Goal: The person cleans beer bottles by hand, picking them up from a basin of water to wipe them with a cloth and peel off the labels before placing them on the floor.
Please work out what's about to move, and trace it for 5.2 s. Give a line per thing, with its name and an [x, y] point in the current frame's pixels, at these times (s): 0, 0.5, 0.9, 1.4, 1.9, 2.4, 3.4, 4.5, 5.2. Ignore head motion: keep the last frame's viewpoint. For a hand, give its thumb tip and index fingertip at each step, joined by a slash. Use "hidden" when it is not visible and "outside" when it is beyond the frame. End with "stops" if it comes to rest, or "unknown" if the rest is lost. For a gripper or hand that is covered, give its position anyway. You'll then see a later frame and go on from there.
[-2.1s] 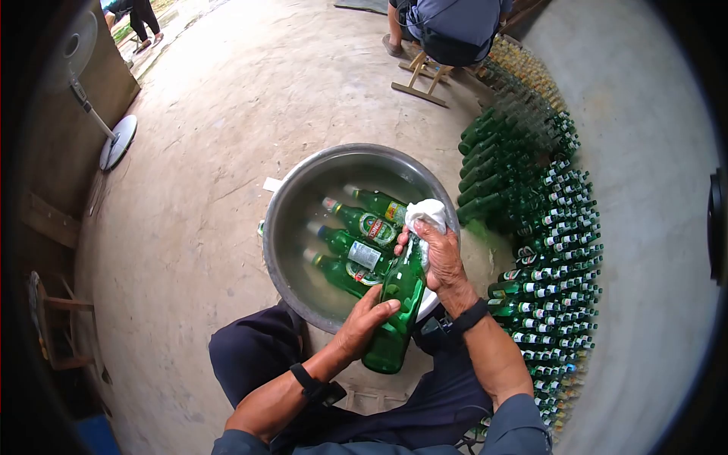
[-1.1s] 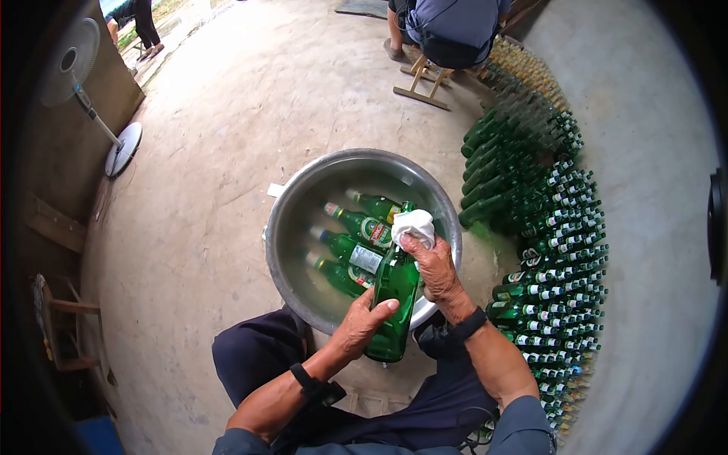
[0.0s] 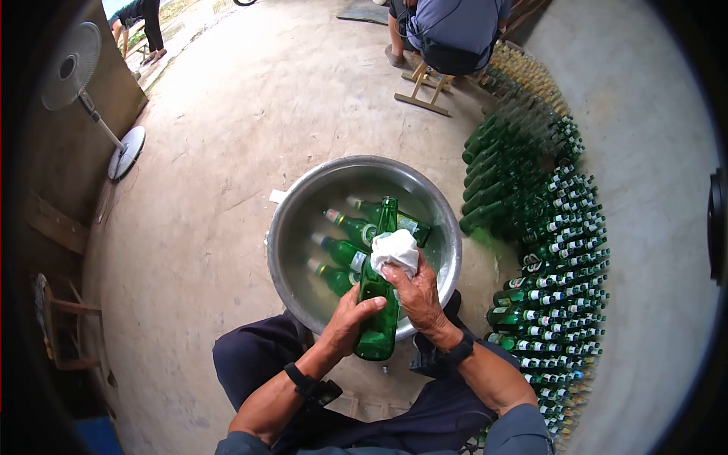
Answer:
unlabeled green glass bottle: [380, 289] [403, 306] [388, 297] [360, 265] [348, 257] [346, 258] [322, 254] [335, 258] [351, 262]
white cloth: [395, 253] [432, 224] [398, 237] [367, 279] [369, 284] [376, 270] [376, 288] [399, 269] [392, 263]
left hand: [382, 296]/[384, 283] [394, 307]/[408, 299] [373, 281]/[387, 283] [340, 267]/[356, 260] [334, 258]/[345, 253] [338, 259]/[349, 253] [310, 250]/[323, 249] [322, 254]/[347, 248] [328, 260]/[353, 253]
right hand: [388, 260]/[389, 241] [424, 220]/[417, 222] [390, 247]/[402, 220] [356, 291]/[378, 247] [364, 304]/[373, 257] [365, 280]/[364, 266] [365, 302]/[373, 269] [390, 276]/[387, 263] [385, 269]/[382, 267]

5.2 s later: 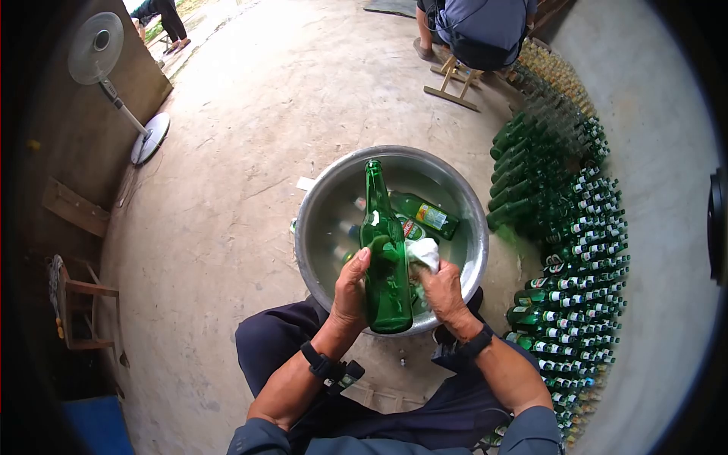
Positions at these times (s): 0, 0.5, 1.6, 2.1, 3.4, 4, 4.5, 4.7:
unlabeled green glass bottle: [382, 250] [372, 253] [385, 257] [390, 259] [375, 243] [358, 245] [363, 241] [369, 249]
white cloth: [422, 254] [440, 251] [429, 258] [430, 261] [388, 308] [423, 313] [441, 308] [427, 315]
left hand: [360, 247]/[384, 241] [338, 243]/[385, 242] [362, 247]/[393, 250] [367, 248]/[398, 249] [364, 243]/[379, 239] [343, 237]/[361, 227] [351, 239]/[359, 226] [355, 240]/[373, 225]
right hand: [415, 259]/[412, 257] [435, 259]/[450, 241] [423, 243]/[422, 250] [427, 251]/[420, 247] [395, 320]/[372, 297] [422, 323]/[409, 305] [440, 306]/[450, 269] [428, 309]/[436, 268]

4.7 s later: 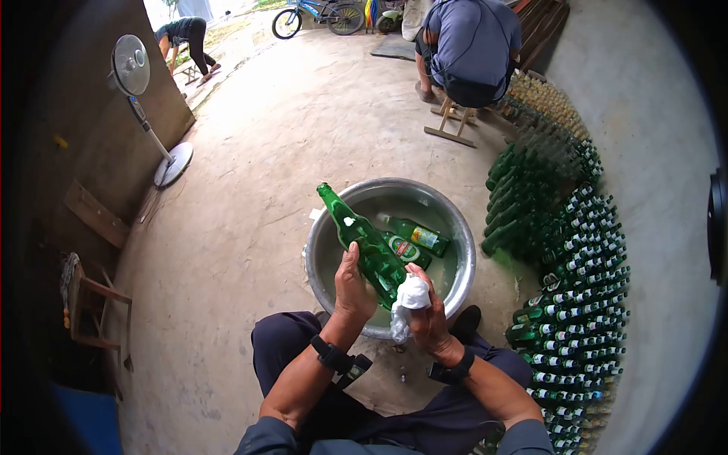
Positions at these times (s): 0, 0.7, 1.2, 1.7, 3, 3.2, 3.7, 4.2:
unlabeled green glass bottle: [363, 247] [382, 252] [375, 242] [381, 252] [372, 246] [370, 249] stops
white cloth: [409, 300] [419, 307] [399, 296] [425, 294] [423, 284] [418, 288] [415, 289] [420, 283]
left hand: [351, 239]/[367, 229] [378, 245]/[384, 232] [384, 246]/[381, 242] [383, 245]/[386, 240] [376, 240]/[374, 235] [375, 242]/[373, 238] [383, 248]/[378, 243] [381, 245]/[377, 242]
right hand: [409, 294]/[416, 262] [427, 283]/[408, 284] [413, 278]/[412, 258] [425, 268]/[417, 279] [419, 289]/[416, 266] [416, 296]/[409, 267] [401, 286]/[406, 274] [412, 278]/[410, 272]

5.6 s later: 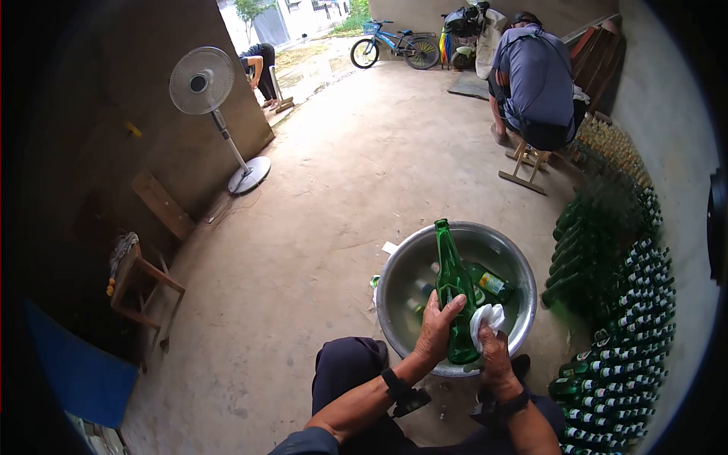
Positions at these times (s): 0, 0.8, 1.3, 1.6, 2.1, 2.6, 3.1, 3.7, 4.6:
unlabeled green glass bottle: [455, 293] [463, 284] [494, 339] [496, 348] [490, 335] [483, 314] [493, 342] [518, 341] [531, 320]
white cloth: [487, 322] [475, 335] [518, 299] [524, 292] [514, 294] [484, 318] [487, 324] [491, 330] [491, 330]
left hand: [460, 294]/[460, 285] [458, 287]/[466, 279] [486, 323]/[498, 325] [488, 328]/[501, 338] [493, 337]/[491, 330] [484, 316]/[484, 309] [497, 343]/[496, 339] [495, 344]/[501, 350] [514, 343]/[505, 307]
right hand: [480, 322]/[471, 322] [466, 334]/[476, 312] [520, 296]/[508, 294] [525, 289]/[514, 285] [523, 290]/[507, 291] [494, 303]/[496, 307] [522, 294]/[506, 301] [563, 289]/[549, 298] [584, 293]/[566, 298]

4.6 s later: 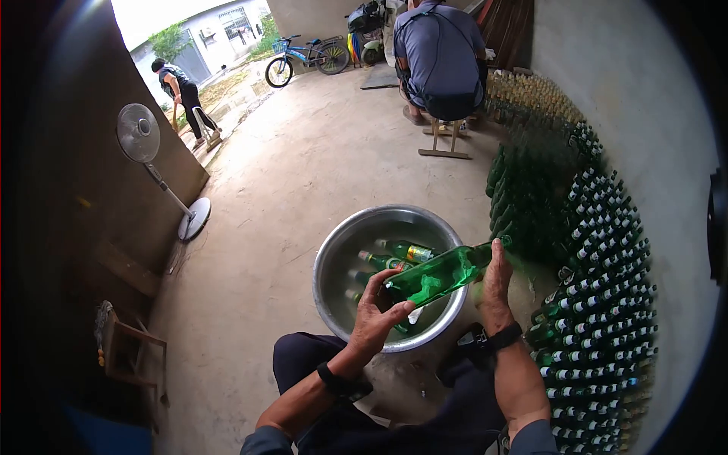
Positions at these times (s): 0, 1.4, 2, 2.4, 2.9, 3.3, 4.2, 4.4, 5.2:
unlabeled green glass bottle: [438, 276] [522, 255] [519, 248] [518, 243] [515, 243] [515, 243] [517, 246] [515, 248] [510, 245]
left hand: [412, 301]/[399, 270] [393, 300]/[401, 303] [393, 294]/[401, 300] [393, 285]/[399, 295] [391, 281]/[396, 290] unknown
right hand: [498, 236]/[482, 246] [543, 228]/[546, 246] [530, 231]/[533, 243] [528, 227]/[531, 236] [526, 227]/[530, 235] [525, 230]/[529, 237] [525, 230]/[529, 241] [525, 238]/[530, 244] [454, 241]/[454, 238]

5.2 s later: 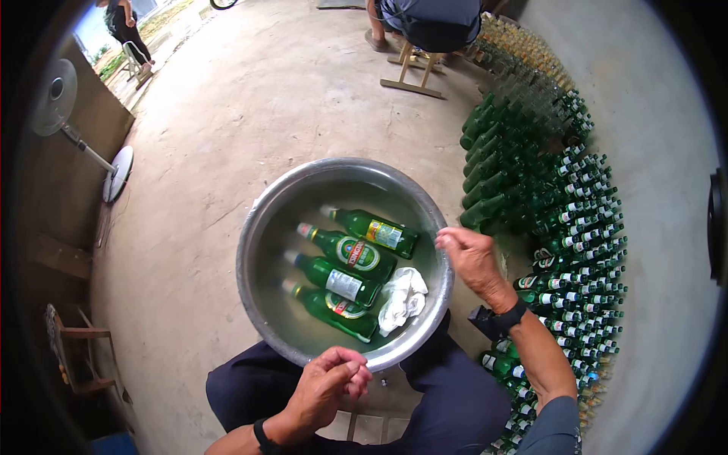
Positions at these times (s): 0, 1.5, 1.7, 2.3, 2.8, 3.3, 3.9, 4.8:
green Tsingtao bottle with labels: [334, 309] [329, 308] [332, 306] [324, 314] [327, 312] [321, 323] [336, 342] [345, 363]
left hand: [353, 359]/[360, 358] [288, 318]/[296, 319] [298, 319]/[304, 319] [312, 312]/[314, 311] [307, 309]/[309, 316] [311, 312]/[327, 312] [329, 329]/[346, 336] [339, 349]/[360, 349]
right hand: [447, 237]/[445, 231] [337, 322]/[356, 317] [338, 329]/[355, 315] [321, 325]/[337, 324] [337, 312]/[337, 322] [329, 340]/[319, 341] [369, 270]/[373, 285] [371, 230]/[356, 246]

